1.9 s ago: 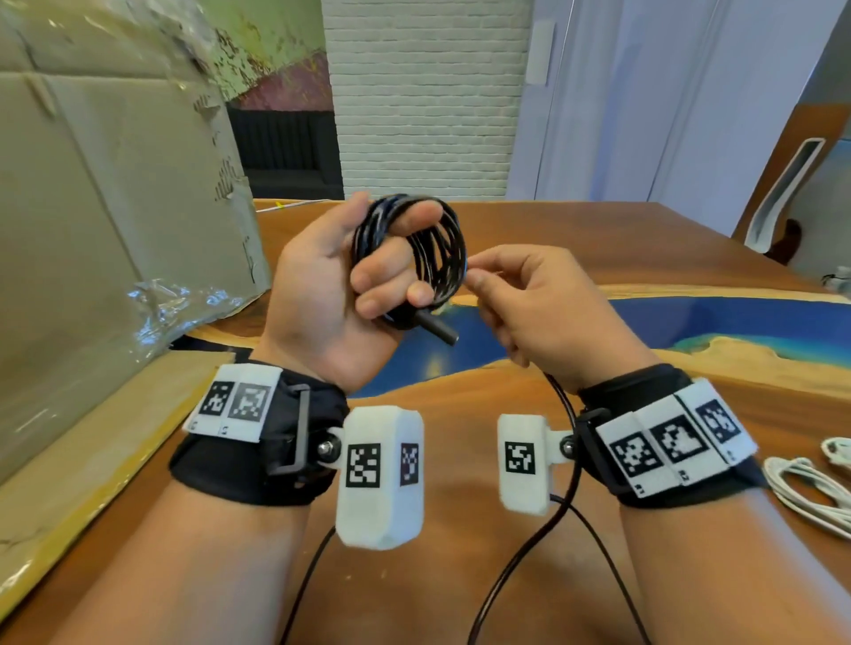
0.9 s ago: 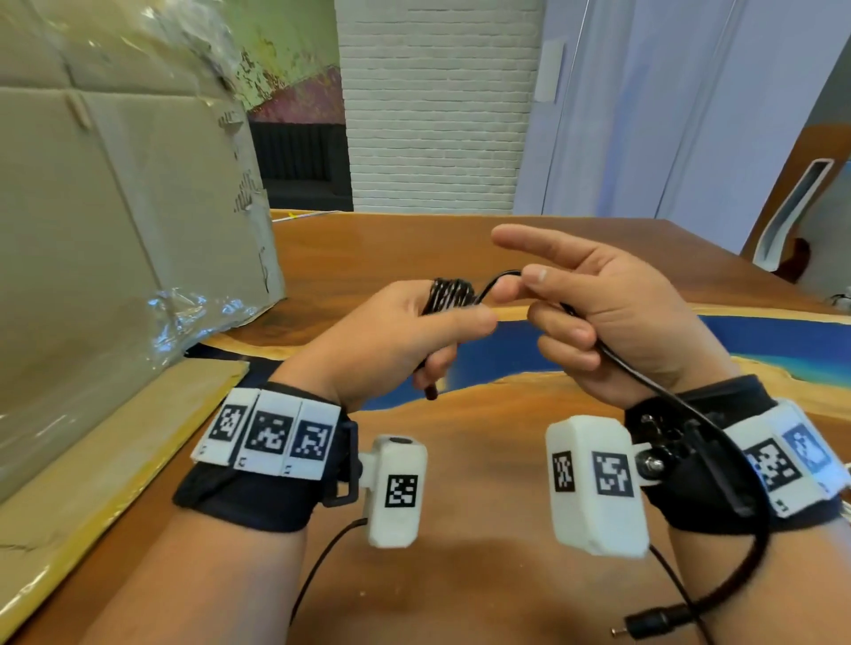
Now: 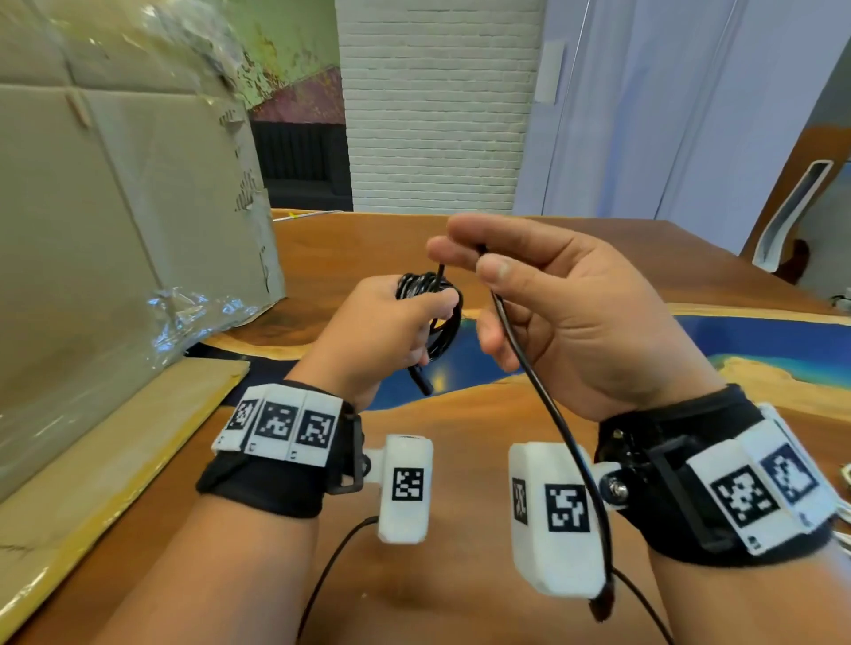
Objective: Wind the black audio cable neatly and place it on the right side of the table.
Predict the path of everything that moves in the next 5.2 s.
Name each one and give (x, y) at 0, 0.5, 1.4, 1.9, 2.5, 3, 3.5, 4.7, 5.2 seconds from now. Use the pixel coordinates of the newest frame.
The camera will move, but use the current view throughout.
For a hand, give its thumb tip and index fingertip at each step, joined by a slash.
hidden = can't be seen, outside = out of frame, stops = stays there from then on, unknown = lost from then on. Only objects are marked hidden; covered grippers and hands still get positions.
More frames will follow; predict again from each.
black audio cable: (432, 310) (455, 317) (448, 288) (465, 346) (478, 324) (463, 325) (449, 316) (410, 317) (449, 308)
left hand: (450, 298)/(433, 325) (472, 306)/(456, 324) (463, 275)/(461, 298) (474, 312)/(475, 346) (450, 259)/(466, 319) (441, 265)/(456, 306) (422, 254)/(418, 315) (401, 251)/(378, 284) (416, 225)/(442, 272)
right hand: (485, 269)/(452, 236) (538, 235)/(521, 215) (532, 250)/(529, 257) (547, 264)/(527, 251) (506, 255)/(469, 307) (448, 312)/(462, 297) (455, 323)/(470, 260) (498, 282)/(482, 277) (476, 290)/(469, 289)

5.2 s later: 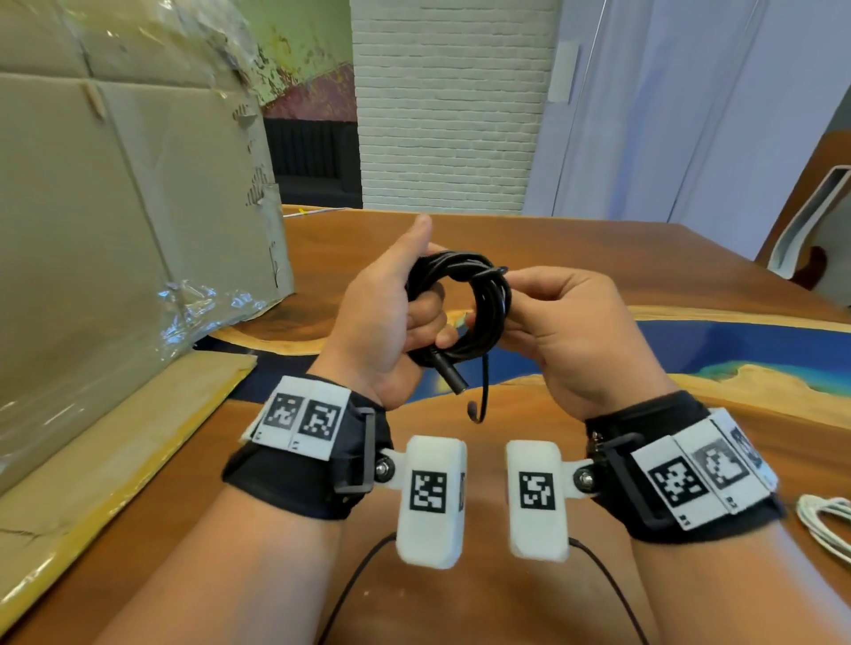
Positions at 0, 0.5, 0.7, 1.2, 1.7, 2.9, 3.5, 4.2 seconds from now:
black audio cable: (460, 306) (462, 313) (444, 313) (454, 300) (444, 269) (447, 252) (447, 268) (486, 252)
left hand: (429, 221)/(454, 270) (431, 229)/(460, 280) (416, 233)/(429, 281) (416, 219)/(416, 292) (389, 185)/(402, 258) (395, 163)/(397, 232) (466, 267)/(456, 249) (467, 238)/(482, 258)
right hand: (487, 288)/(480, 287) (511, 277)/(468, 291) (467, 287)/(459, 284) (425, 343)/(436, 256) (468, 288)/(488, 220) (471, 284)/(439, 275) (451, 304)/(436, 282) (492, 279)/(478, 249)

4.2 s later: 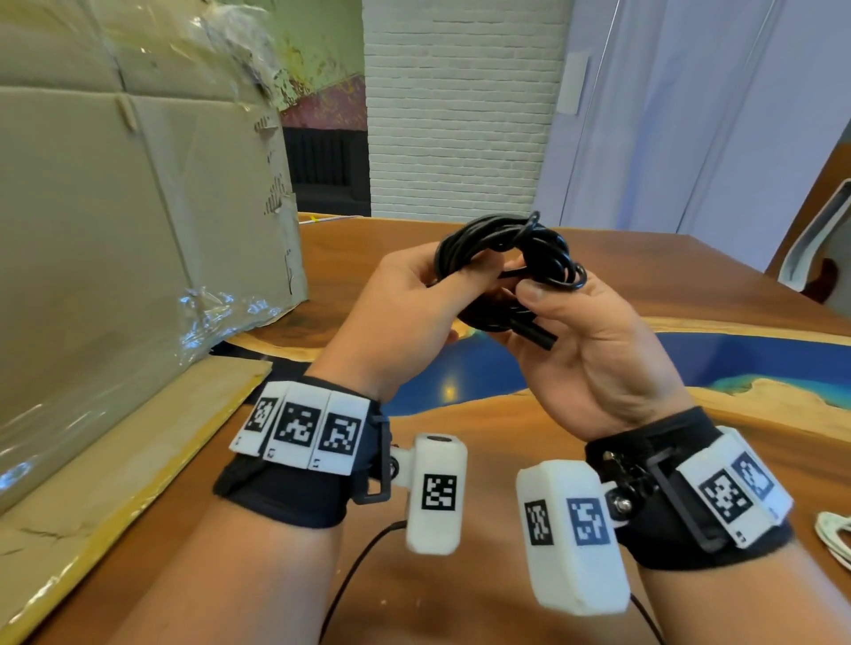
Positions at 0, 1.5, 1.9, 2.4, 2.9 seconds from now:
black audio cable: (508, 266) (471, 271) (476, 272) (446, 261) (464, 249)
left hand: (490, 252)/(503, 271) (465, 250)/(457, 268) (468, 254)/(449, 271) (430, 241)/(421, 284) (460, 243)/(457, 275)
right hand: (515, 293)/(500, 262) (502, 296)/(518, 266) (512, 306)/(518, 286) (511, 295)/(509, 289) (489, 312)/(491, 291)

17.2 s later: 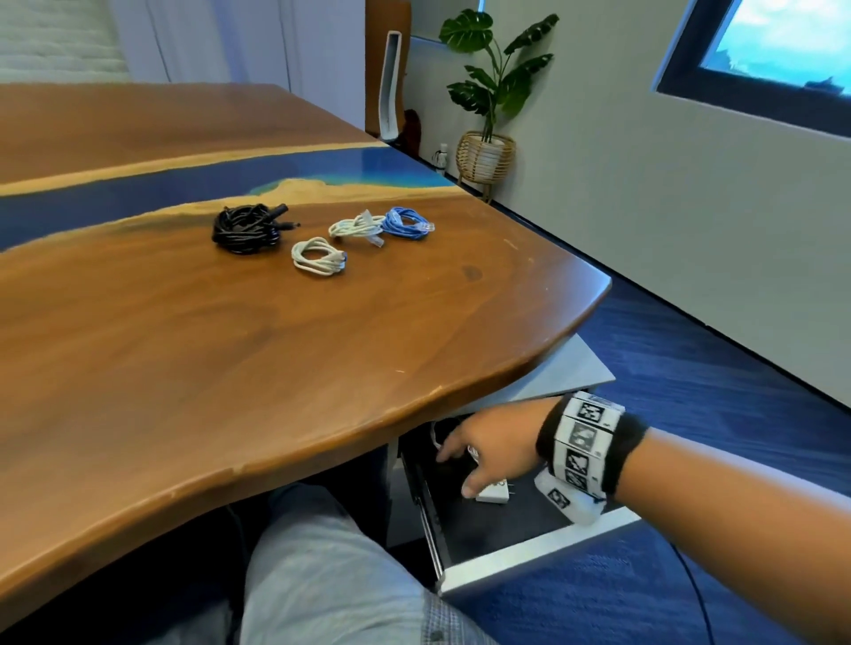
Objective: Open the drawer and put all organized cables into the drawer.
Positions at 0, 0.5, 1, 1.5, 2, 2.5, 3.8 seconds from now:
coiled white cable: (319, 257) hidden hidden hidden hidden hidden (526, 427)

